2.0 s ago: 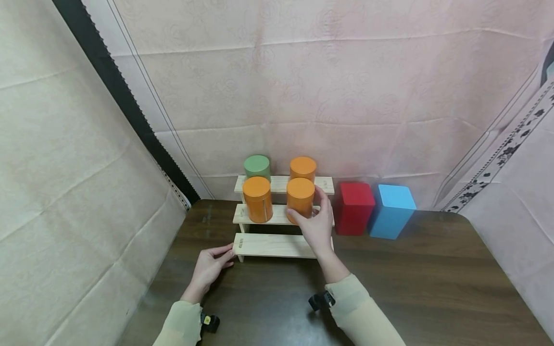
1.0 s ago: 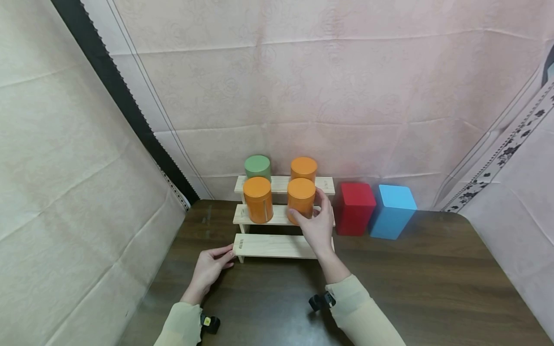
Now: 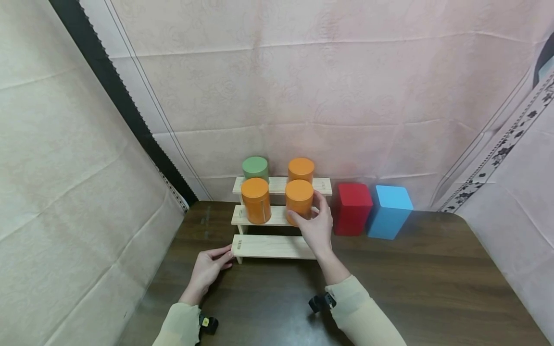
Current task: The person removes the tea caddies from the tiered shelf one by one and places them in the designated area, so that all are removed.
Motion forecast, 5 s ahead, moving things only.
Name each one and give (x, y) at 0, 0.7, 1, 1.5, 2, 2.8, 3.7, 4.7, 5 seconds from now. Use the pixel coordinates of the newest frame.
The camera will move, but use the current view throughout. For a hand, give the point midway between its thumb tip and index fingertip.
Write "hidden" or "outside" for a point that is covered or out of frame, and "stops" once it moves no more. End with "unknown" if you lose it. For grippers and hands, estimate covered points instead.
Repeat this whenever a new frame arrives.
tall orange cylindrical tea caddy: (299, 202) (312, 207) (324, 215) (344, 226) (356, 233) stops
right hand: (299, 200) (312, 206) (324, 214) (345, 225) (357, 232) stops

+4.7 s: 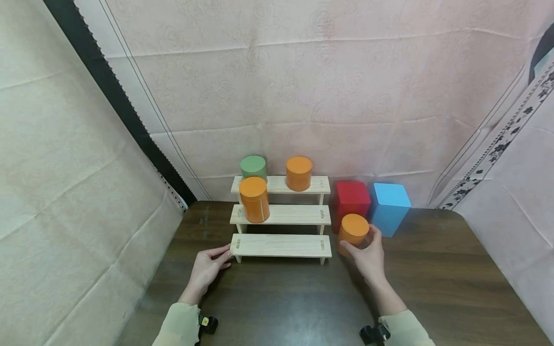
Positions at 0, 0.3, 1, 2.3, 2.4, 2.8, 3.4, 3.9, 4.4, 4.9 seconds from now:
right hand: (354, 233) (354, 233) (354, 232) (360, 224) (359, 223) (360, 222) (360, 221) (357, 218) (351, 217) (337, 218)

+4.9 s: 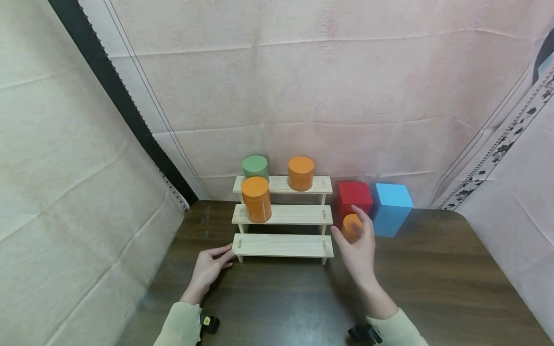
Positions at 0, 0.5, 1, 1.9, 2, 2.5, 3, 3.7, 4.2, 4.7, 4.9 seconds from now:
right hand: (340, 218) (324, 215) (305, 210) (266, 202) (263, 200) (258, 196) stops

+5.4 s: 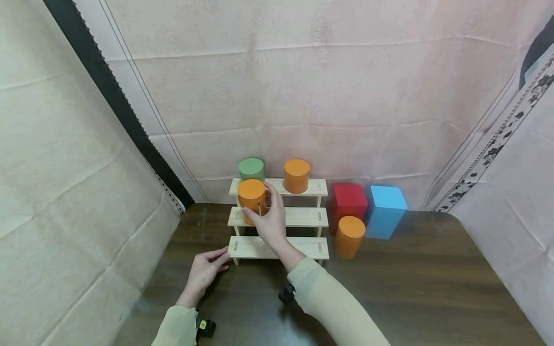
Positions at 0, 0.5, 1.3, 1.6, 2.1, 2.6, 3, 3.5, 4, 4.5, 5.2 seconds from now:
tall orange cylindrical tea caddy: (253, 201) (252, 203) (267, 201) (277, 201) (306, 206) (335, 211) (354, 215) (374, 222) (387, 231) (393, 239) (385, 245)
right hand: (251, 195) (252, 195) (267, 195) (278, 195) (310, 200) (339, 204) (360, 208) (381, 215) (395, 225) (399, 232) (390, 238)

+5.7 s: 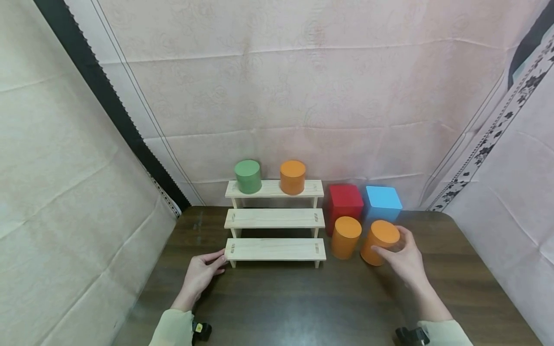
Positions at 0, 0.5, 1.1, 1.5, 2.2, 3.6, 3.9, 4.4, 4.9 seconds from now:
right hand: (383, 235) (382, 235) (382, 235) (382, 235) (386, 234) (399, 222) (398, 218) (384, 213) (374, 207)

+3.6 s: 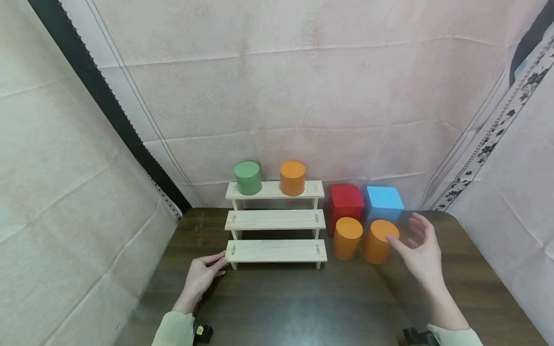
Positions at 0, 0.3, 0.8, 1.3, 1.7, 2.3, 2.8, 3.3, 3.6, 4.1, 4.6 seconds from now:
right hand: (400, 223) (399, 219) (385, 213) (374, 208) (362, 205) (340, 201) (320, 194) (303, 184) (297, 180) (292, 175) (289, 175)

